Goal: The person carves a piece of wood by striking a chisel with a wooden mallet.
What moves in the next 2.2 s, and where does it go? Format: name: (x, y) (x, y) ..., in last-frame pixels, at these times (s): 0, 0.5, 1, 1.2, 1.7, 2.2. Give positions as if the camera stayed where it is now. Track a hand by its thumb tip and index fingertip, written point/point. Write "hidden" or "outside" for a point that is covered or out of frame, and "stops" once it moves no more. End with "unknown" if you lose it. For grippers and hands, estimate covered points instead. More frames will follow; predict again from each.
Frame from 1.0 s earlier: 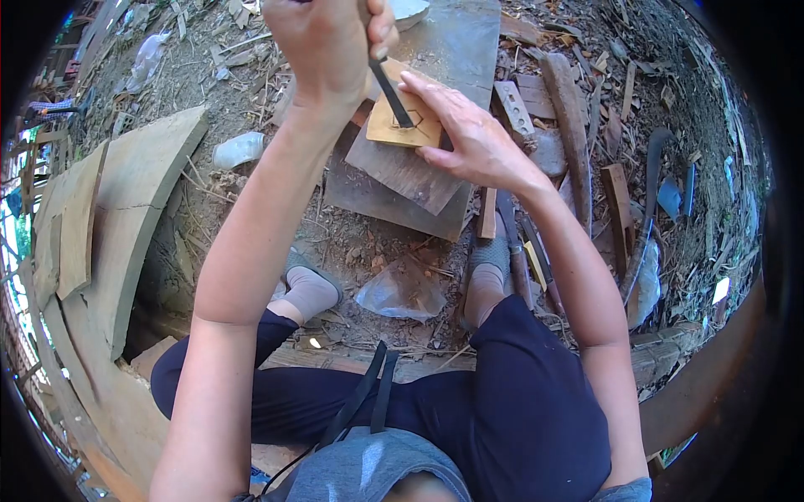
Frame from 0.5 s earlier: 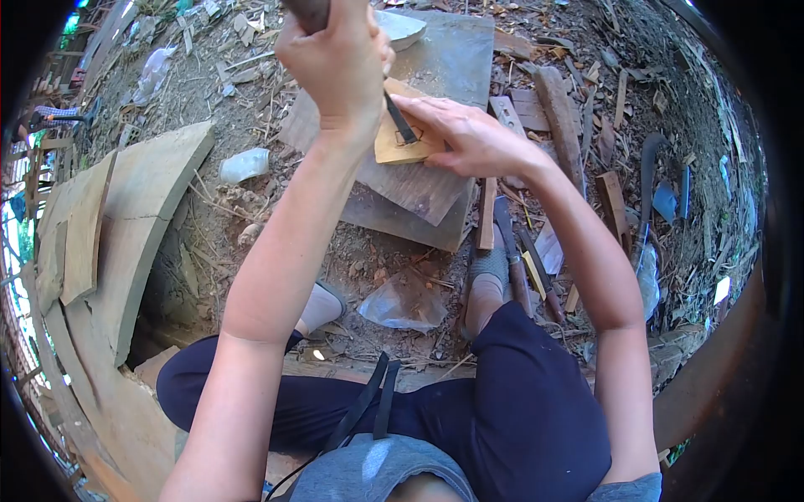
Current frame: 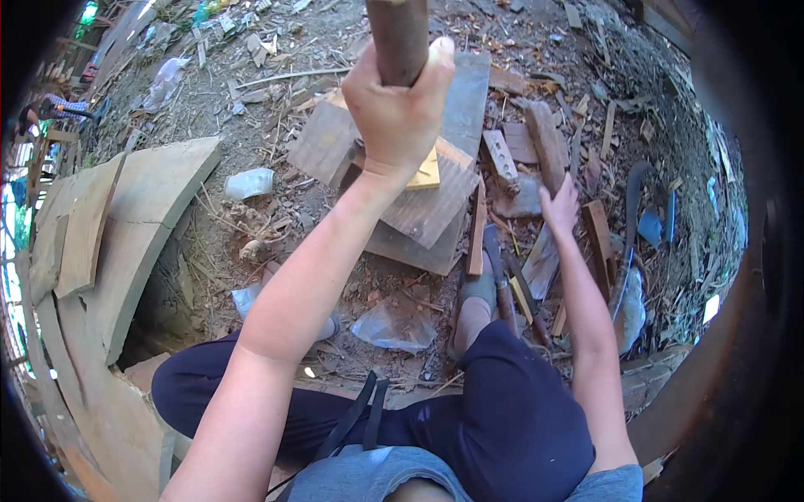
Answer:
wooden-handled chisel: (400, 90) (392, 90) (394, 76) (396, 77) (393, 79) (339, 102)
long wooden club mallet: (551, 169) (581, 123) hidden (558, 86) (543, 201) (543, 186)
small yellow wood block: (422, 166) (422, 166) (422, 166) (422, 166) (422, 166) (405, 161)
left hand: (440, 45)/(426, 57) (419, 61)/(410, 72) (422, 59)/(409, 72) (423, 59)/(411, 70) (413, 57)/(407, 70) (356, 58)/(348, 73)
right hand: (541, 191)/(570, 172) (570, 162)/(579, 107) unknown

